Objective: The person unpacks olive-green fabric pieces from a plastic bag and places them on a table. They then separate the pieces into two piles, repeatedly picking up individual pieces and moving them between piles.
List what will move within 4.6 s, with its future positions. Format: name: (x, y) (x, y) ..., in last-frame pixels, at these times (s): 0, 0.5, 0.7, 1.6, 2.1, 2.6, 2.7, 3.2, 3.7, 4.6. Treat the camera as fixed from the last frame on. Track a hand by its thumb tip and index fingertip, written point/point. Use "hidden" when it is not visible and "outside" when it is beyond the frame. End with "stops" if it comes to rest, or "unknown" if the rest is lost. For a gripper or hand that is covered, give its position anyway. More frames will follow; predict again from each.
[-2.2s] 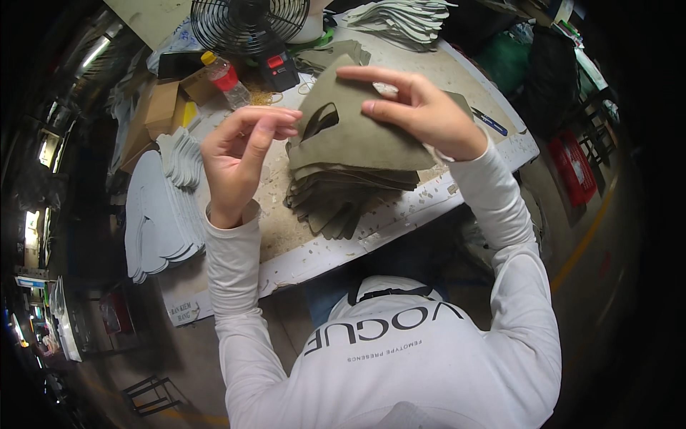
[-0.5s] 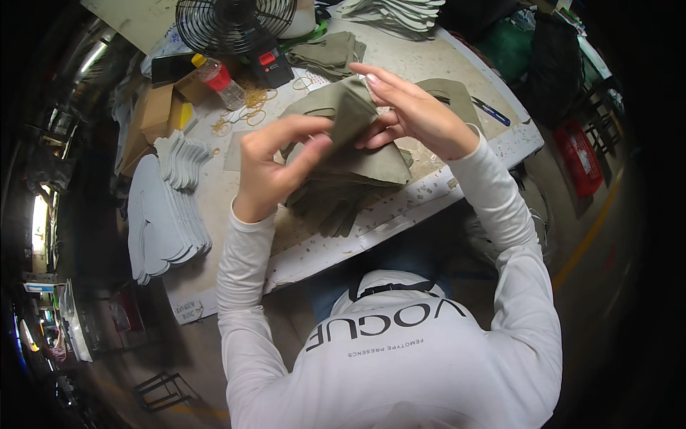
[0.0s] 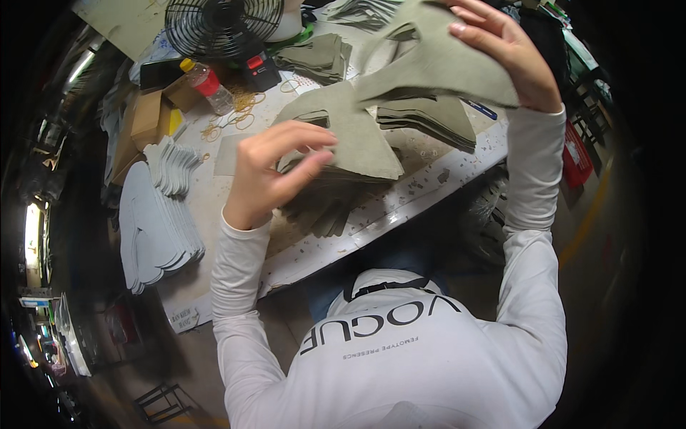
olive-green fabric piece: (445, 59) (438, 63) (436, 100) (432, 86) (432, 86) (432, 86) (432, 86) (432, 86) hidden hidden
olive-green fabric piece: (352, 131) (352, 131) (352, 131) (352, 131) (330, 112) (335, 126) (331, 123) (474, 52) (439, 84) (443, 90)
olive-green fabric piece: hidden hidden hidden hidden hidden hidden hidden (351, 124) (351, 124) (333, 116)
left hand: (326, 160)/(327, 138) (351, 187)/(349, 150) (346, 180)/(347, 150) (346, 169)/(344, 147) (311, 125)/(310, 122) (294, 122)/(303, 119) (272, 113)/(286, 115) (348, 171)/(347, 148) (346, 176)/(346, 150) (318, 137)/(320, 128)
right hand: (451, 33)/outside (459, 57)/(447, 33) (453, 98)/(447, 81) (426, 121)/(410, 108) (418, 106)/(395, 95) (344, 111)/(324, 82) (342, 121)/(318, 83) (471, 36)/(448, 11) (456, 82)/(447, 59) (393, 111)/(372, 87)

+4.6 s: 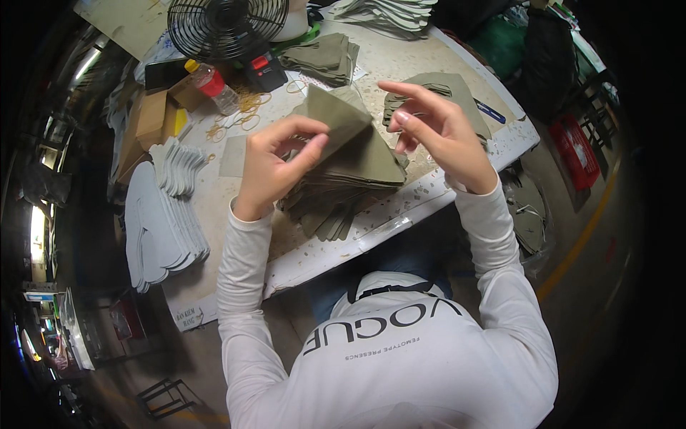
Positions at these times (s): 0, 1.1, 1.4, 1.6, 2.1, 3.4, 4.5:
olive-green fabric piece: (338, 120) (351, 124) (347, 122) (342, 140) (468, 51) (428, 100) (428, 100)
left hand: (322, 141)/(324, 132) (363, 170)/(364, 154) (336, 145)/(336, 117) (290, 134)/(291, 103) (260, 123)/(269, 116) (311, 251)/(320, 247) (316, 89)/(315, 85)
right hand: (399, 116)/(378, 90) (397, 118)/(377, 100) (374, 107)/(355, 88) (346, 111)/(330, 83) (459, 23)/outside (442, 112)/(447, 81) (438, 147)/(451, 95)

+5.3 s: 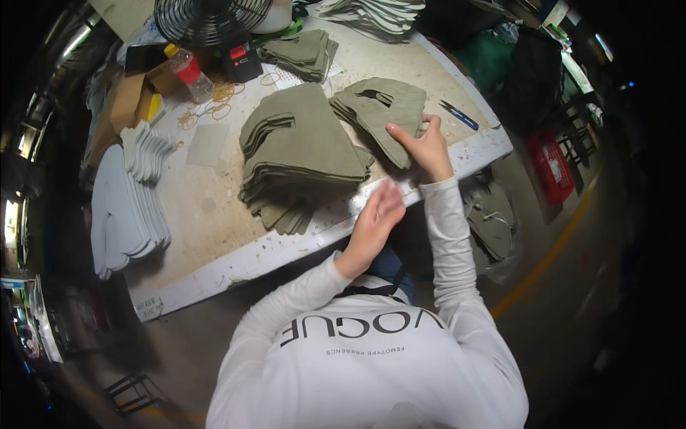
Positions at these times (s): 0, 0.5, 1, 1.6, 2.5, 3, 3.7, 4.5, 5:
bundle of olive-green fabric pieces: (386, 116) (390, 123) (439, 201) (181, 300) (186, 263) (227, 280) (219, 275) (268, 292) (197, 254)
yellow rubber band: hidden hidden hidden hidden (247, 250) (276, 245) (216, 329) (252, 262) (197, 251)
left hand: (400, 207)/(388, 181) (391, 170)/(391, 164) (443, 227)/(441, 184) (174, 331)/(174, 302) (164, 299)/(177, 255) (211, 316)/(224, 280) (179, 296)/(204, 270) (241, 318)/(240, 278) (209, 295)/(209, 258)
right hand: (390, 128)/(421, 123) (408, 126)/(422, 111) (508, 229)/(506, 208) (283, 87)/(277, 77) (245, 260)/(247, 258) (277, 197)/(225, 241) (269, 372)/(241, 348) (247, 232)/(198, 217) (236, 284)/(218, 227)

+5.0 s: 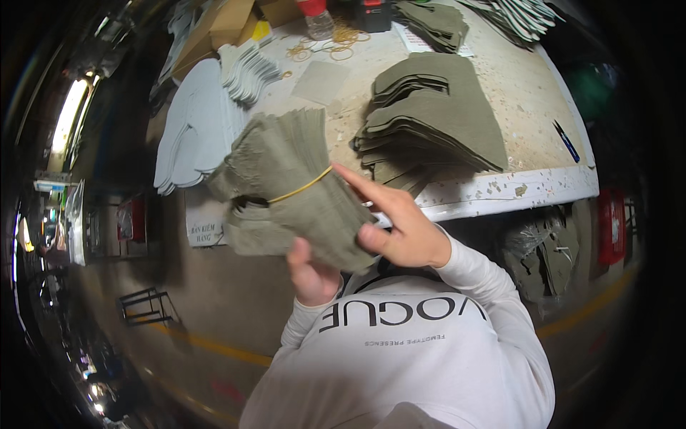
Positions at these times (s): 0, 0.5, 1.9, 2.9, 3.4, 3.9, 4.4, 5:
bundle of olive-green fabric pieces: (295, 191) (456, 11) (549, 89) stops
olive-green fabric piece: (448, 109) (448, 109) (448, 109) (456, 94) (446, 83) (435, 70) (430, 56) (520, 91)
left hand: (297, 240)/(301, 198) (320, 247)/(330, 215) (459, 138)/(481, 127) (465, 152)/(479, 137) (437, 79)/(439, 69) (419, 52)/(427, 41) (415, 41)/outside (452, 119)/(463, 97)
right hand: (348, 237)/(341, 168) (549, 29)/(506, 7) (502, 143)/(499, 140) (511, 150)/(503, 142) (517, 126)/(502, 103) (515, 119)/(501, 93) (506, 80)/(486, 57) (557, 88)/(546, 49)

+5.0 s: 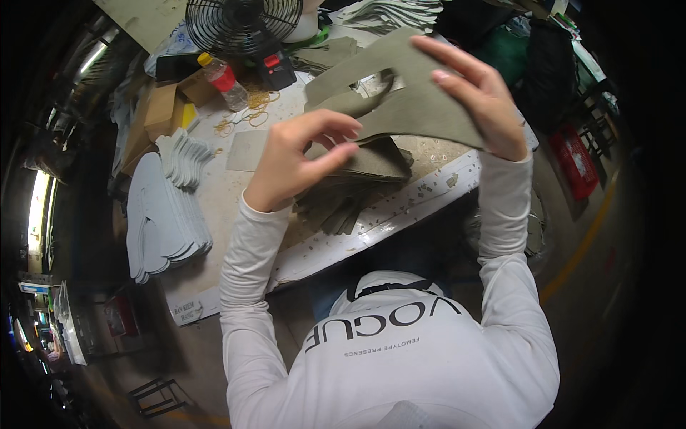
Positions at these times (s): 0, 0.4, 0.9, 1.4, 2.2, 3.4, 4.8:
olive-green fabric piece: (407, 94) (484, 111) (451, 153) (451, 153) (451, 153) hidden hidden
olive-green fabric piece: (370, 161) (370, 161) (370, 161) (355, 121) (358, 141) (449, 150) (445, 126)
olive-green fabric piece: hidden hidden hidden hidden hidden (363, 125) (348, 123)
left hand: (350, 150)/(354, 127) (369, 182)/(374, 147) (364, 177)/(369, 149) (370, 177)/(373, 152) (326, 139)/(327, 105) (367, 179)/(368, 151) (364, 179)/(369, 164)
right hand: (436, 75)/(417, 43) (484, 94)/(474, 71) (478, 158)/(484, 137) (424, 142)/(414, 122) (356, 120)/(338, 93) (468, 156)/(467, 137) (422, 135)/(410, 121)

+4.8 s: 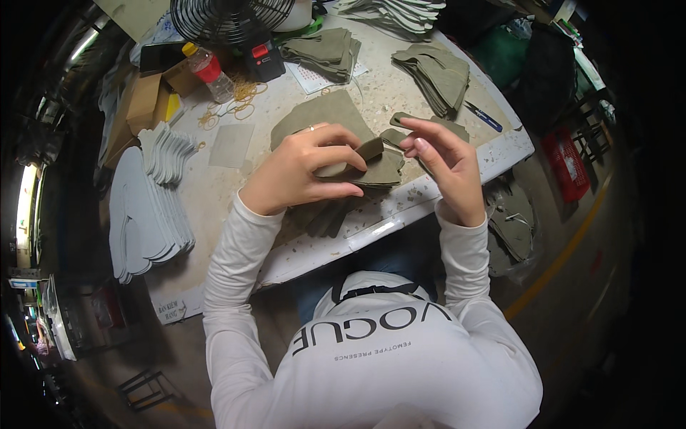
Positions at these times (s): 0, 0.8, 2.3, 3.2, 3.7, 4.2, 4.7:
olive-green fabric piece: (338, 123) (339, 124) (447, 137) (445, 162) stops
olive-green fabric piece: hidden hidden (350, 127) (339, 127) (355, 141) (448, 98) (455, 120)
left hand: (352, 184)/(358, 168) (348, 177)/(356, 156) (357, 187)/(360, 165) (358, 177)/(366, 162) (333, 157)/(342, 129) (346, 162)/(347, 153) (353, 184)/(352, 163)
right hand: (416, 139)/(404, 123) (406, 131)/(389, 118) (470, 137)/(470, 113) (414, 151)/(403, 126) (354, 111)/(345, 91) (463, 70)/(442, 39) (479, 117)/(478, 92)

